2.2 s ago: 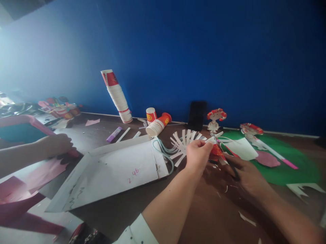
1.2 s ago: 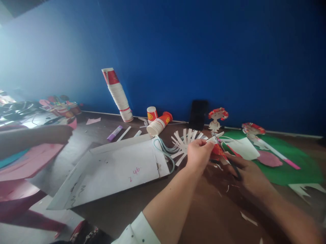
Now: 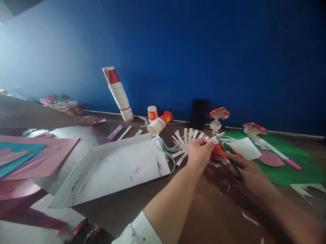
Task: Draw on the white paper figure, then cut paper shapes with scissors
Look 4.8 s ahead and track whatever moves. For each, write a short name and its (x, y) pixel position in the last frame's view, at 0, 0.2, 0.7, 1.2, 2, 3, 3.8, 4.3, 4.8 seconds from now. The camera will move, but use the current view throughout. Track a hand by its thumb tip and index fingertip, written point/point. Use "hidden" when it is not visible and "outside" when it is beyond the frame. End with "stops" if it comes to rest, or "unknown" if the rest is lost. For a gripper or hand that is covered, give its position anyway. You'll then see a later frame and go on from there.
red and white paper cutout: (218, 149) (218, 149) (217, 150) (217, 149) (217, 147) (213, 152) (213, 153) (213, 151) (211, 155)
left hand: (216, 141)/(212, 146) (215, 142)/(213, 146) (217, 140)/(212, 146) (219, 138)/(212, 146) (213, 141)/(214, 142) (220, 143)/(212, 147) (222, 145)/(214, 147) (216, 147)/(212, 147) (215, 151)/(208, 154)
right hand: (218, 162)/(213, 156) (219, 162)/(215, 156) (219, 160)/(214, 158) (219, 161)/(214, 154) (225, 156)/(219, 157) (225, 159)/(220, 163) (226, 161)/(219, 161) (228, 160)/(223, 166) (224, 166)/(215, 161)

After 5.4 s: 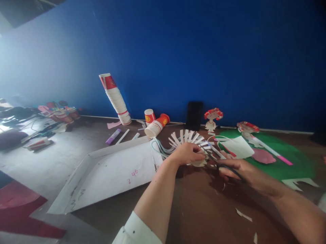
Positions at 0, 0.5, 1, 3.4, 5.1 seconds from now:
red and white paper cutout: (200, 159) (201, 155) (201, 153) (204, 147) (203, 146)
left hand: (205, 158)/(199, 159) (204, 152)/(201, 155) (204, 149)/(202, 152) (198, 140)/(195, 142) (195, 139)/(196, 137)
right hand: (217, 167)/(208, 169) (213, 163)/(212, 170) (217, 161)/(215, 168) (217, 161)/(215, 169) (213, 159)/(207, 162)

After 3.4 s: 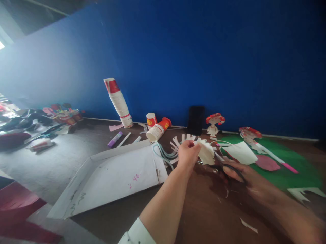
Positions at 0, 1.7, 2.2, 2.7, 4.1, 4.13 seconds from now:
right hand: (220, 167)/(217, 176) (216, 166)/(209, 168) (214, 166)/(212, 166) (213, 169)/(208, 167) stops

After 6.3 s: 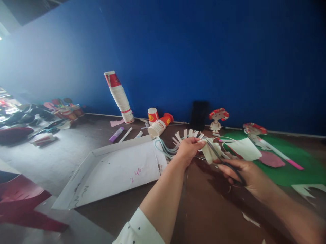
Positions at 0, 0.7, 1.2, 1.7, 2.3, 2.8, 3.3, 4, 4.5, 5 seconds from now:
red and white paper cutout: (210, 152) (212, 155) (211, 157) (211, 160) (211, 160) (206, 153) (205, 151) (211, 153) stops
left hand: (207, 142)/(204, 144) (209, 144)/(206, 147) (210, 146)/(207, 149) (211, 148)/(207, 150) (210, 148)/(207, 149) (210, 144)/(206, 146) (212, 143)/(208, 147) (217, 147)/(213, 148) (222, 144)/(214, 148) (220, 145)/(213, 149)
right hand: (216, 165)/(214, 167) (219, 163)/(214, 165) (219, 164)/(214, 166) (219, 165)/(217, 169) (219, 166)/(219, 172) (222, 161)/(218, 163) (219, 165)/(210, 159) unknown

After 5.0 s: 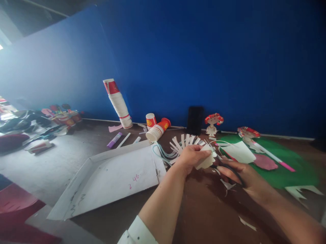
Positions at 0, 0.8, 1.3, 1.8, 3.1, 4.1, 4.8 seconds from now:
black-handled scissors: (220, 163) (219, 164) (220, 166) (220, 166) hidden (223, 171) (224, 172)
red and white paper cutout: (206, 157) (204, 158) (203, 158) (203, 158) (202, 161) (203, 163) (203, 165)
left hand: (215, 149)/(209, 153) (212, 151)/(207, 154) (210, 153)/(206, 154) (209, 154)/(205, 155) (210, 158)/(205, 160) (211, 162)/(206, 163) (212, 166)/(205, 164)
right hand: (216, 167)/(211, 167) (216, 169)/(219, 178) (216, 168)/(223, 181) (216, 169)/(216, 176) unknown

